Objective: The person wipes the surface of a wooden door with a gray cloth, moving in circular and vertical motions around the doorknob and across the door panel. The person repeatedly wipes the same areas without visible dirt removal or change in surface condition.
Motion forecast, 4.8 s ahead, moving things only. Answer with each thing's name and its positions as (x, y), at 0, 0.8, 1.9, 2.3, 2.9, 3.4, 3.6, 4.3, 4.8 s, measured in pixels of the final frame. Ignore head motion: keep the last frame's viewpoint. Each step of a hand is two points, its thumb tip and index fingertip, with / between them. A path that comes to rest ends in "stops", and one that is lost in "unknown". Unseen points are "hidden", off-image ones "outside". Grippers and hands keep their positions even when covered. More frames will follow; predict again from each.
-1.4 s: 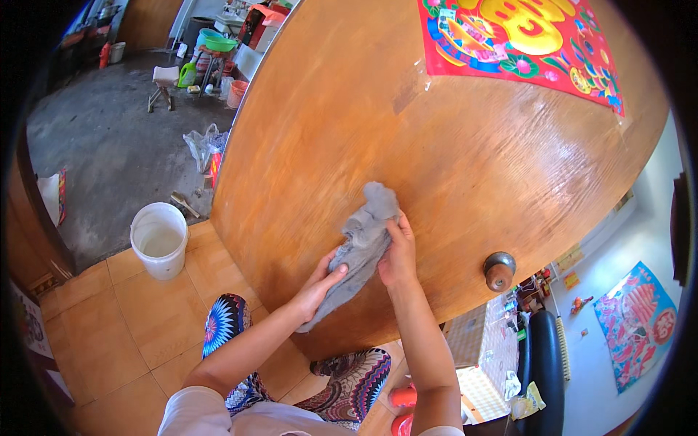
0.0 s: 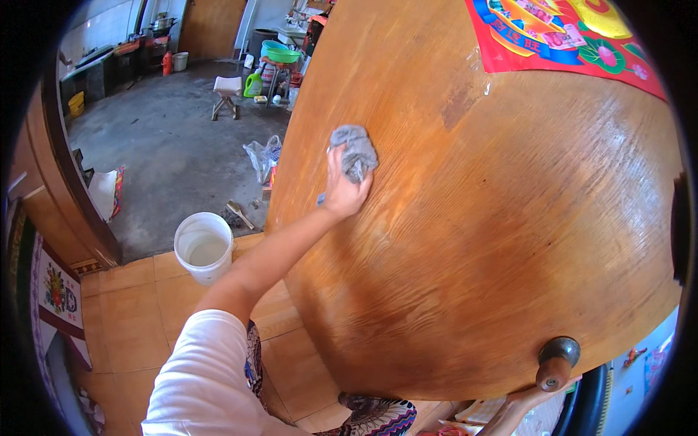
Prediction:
gray cloth: (353, 153) (327, 148) (412, 129) (403, 152) (474, 70) (360, 235) (411, 118) (419, 136) (391, 242)
left hand: (373, 161)/(364, 137) (335, 154)/(328, 139) (412, 138)/(414, 110) (398, 175)/(397, 139) (462, 93)/(463, 47) (354, 224)/(372, 202) (405, 132)/(414, 93) (408, 127)/(421, 96) (381, 229)/(405, 215)

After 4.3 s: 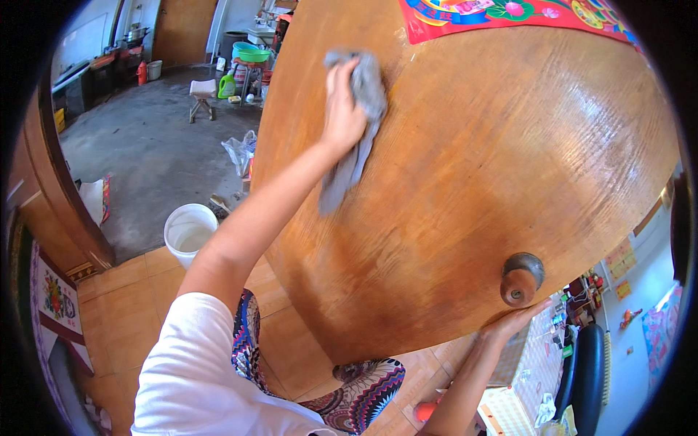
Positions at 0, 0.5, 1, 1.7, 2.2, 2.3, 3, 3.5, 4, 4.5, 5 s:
gray cloth: (365, 104) (354, 199) (410, 136) (431, 140) (518, 58) (537, 50) (467, 163) (396, 233) (472, 173) (384, 271) (444, 145)
left hand: (356, 98)/(363, 71) (345, 189)/(364, 173) (394, 142)/(414, 118) (414, 148)/(441, 131) (504, 35)/(528, 23) (526, 33)/(545, 22) (455, 137)/(487, 127) (388, 214)/(414, 211) (454, 150)/(499, 133) (380, 261)/(384, 238) (335, 300)/(344, 291)
right hand: (550, 303)/(546, 288) (549, 301)/(542, 284) (548, 303)/(540, 285) (545, 301)/(538, 281) (543, 297)/(534, 271) (543, 297)/(533, 272) (544, 295)/(527, 268) (542, 296)/(524, 270) (538, 298)/(523, 274) (402, 332)/(441, 317) (453, 173)/(428, 138)

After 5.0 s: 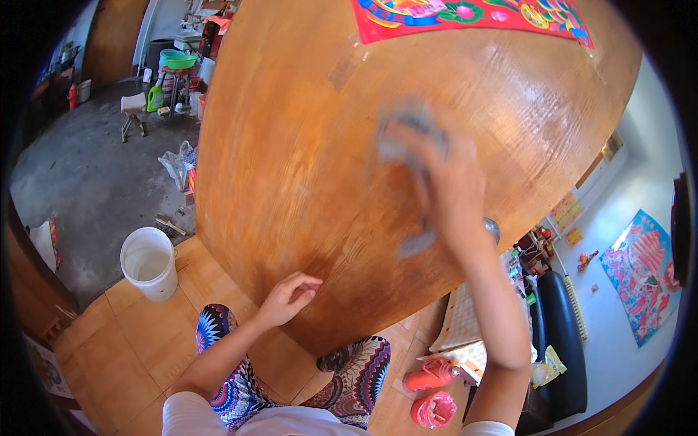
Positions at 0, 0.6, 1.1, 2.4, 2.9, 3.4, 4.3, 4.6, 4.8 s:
gray cloth: (410, 142) (300, 247) (435, 37) (381, 106) (321, 245) (380, 161) (424, 107) (353, 203) (321, 240)
left hand: (315, 295)/(322, 285) (290, 305)/(290, 304) (287, 306)/(287, 306) (258, 280)/(265, 280) (256, 276)/(263, 276) (258, 277)/(265, 277) (256, 277)/(263, 278) (282, 294)/(284, 289) (295, 291)/(302, 281)
right hand: (418, 164)/(398, 137) (301, 260)/(301, 258) (432, 46)/(419, 24) (383, 120)/(370, 96) (324, 254)/(319, 248) (369, 181)/(368, 165) (436, 104)/(435, 62) (344, 222)/(327, 201) (322, 244)/(325, 214)

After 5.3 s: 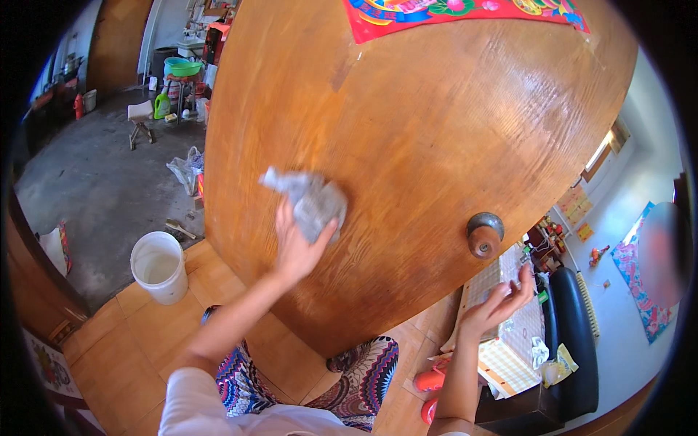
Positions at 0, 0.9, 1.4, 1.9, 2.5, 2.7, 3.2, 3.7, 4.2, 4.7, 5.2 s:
gray cloth: (314, 203) (346, 230) (344, 187) (359, 156) (450, 61) (496, 53) (380, 245) (479, 132) (384, 237) (357, 262) (417, 197)
left hand: (331, 221)/(315, 195) (340, 245)/(341, 223) (340, 214)/(331, 177) (352, 185)/(356, 158) (443, 81)/(462, 47) (479, 60)/(492, 41) (369, 255)/(380, 242) (459, 149)/(475, 126) (374, 247)/(383, 228) (356, 272)/(359, 259) (403, 221)/(412, 204)
right hand: (497, 280)/(519, 264) (481, 257)/(469, 242) (483, 256)/(469, 241) (480, 256)/(463, 242) (476, 255)/(460, 240) (474, 255)/(458, 242) (468, 250)/(451, 242) (471, 255)/(454, 244) (475, 253)/(456, 246) (479, 257)/(458, 247) (481, 259)/(461, 246)

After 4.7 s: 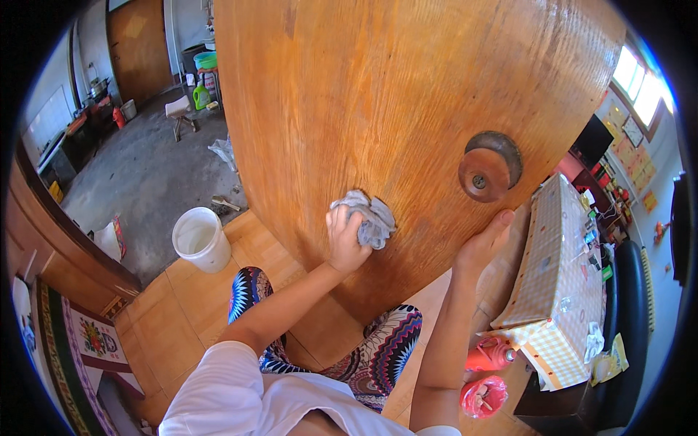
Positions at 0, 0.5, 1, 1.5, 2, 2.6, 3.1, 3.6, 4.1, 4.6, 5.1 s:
gray cloth: (369, 219) (420, 136) (411, 114) (374, 210) (387, 222) (416, 174) (437, 181) (423, 231) (410, 251) (441, 238) (464, 230)
left hand: (370, 231)/(369, 215) (409, 167)/(410, 144) (398, 150)/(402, 125) (373, 221)/(372, 203) (386, 234)/(386, 219) (416, 202)/(421, 179) (433, 208)/(445, 180) (418, 242)/(431, 224) (411, 261)/(420, 249) (441, 255)/(452, 241) (459, 249)/(468, 229)
right hand: (510, 213)/(487, 201) (513, 216)/(491, 199) (512, 214)/(490, 196) (512, 213)/(493, 195) (520, 214)/(504, 191) (520, 221)/(496, 194) (511, 217)/(486, 194) (509, 214)/(488, 191) (503, 246)/(464, 212) (489, 262)/(453, 232) (487, 263)/(453, 233)

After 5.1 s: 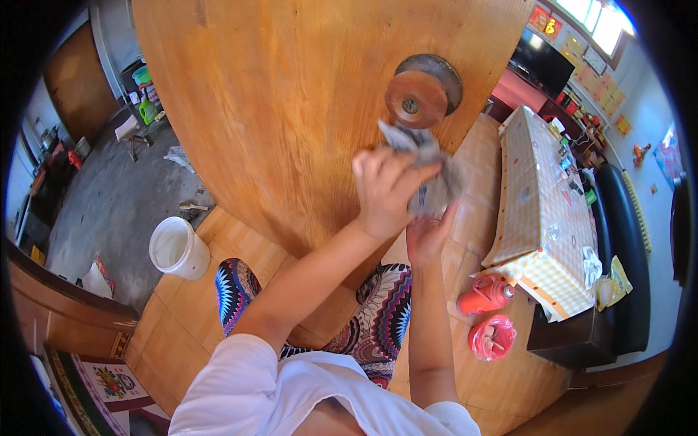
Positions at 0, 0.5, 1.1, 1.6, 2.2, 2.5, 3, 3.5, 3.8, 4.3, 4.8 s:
gray cloth: (428, 171) (382, 142) (372, 125) (374, 136) (359, 219) (354, 232) (338, 249) (367, 252) (380, 243) (368, 241) (375, 211)
left hand: (428, 192)/(431, 170) (383, 179)/(388, 155) (374, 159)/(377, 132) (376, 170)/(385, 144) (357, 203)/(362, 191) (341, 208)/(364, 210) (311, 203)/(338, 212) (337, 238)/(352, 242) (343, 238)/(361, 233) (346, 241)/(352, 232) (337, 227)/(343, 221)
right hand: (463, 201)/(420, 178) (454, 199)/(416, 178) (452, 198)/(418, 179) (453, 200)/(421, 182) (410, 224)/(429, 209) (368, 247)/(386, 226) (361, 253)/(368, 238) (407, 238)/(418, 222) (395, 231)/(421, 213) (384, 229)/(383, 205) (382, 204)/(389, 173)

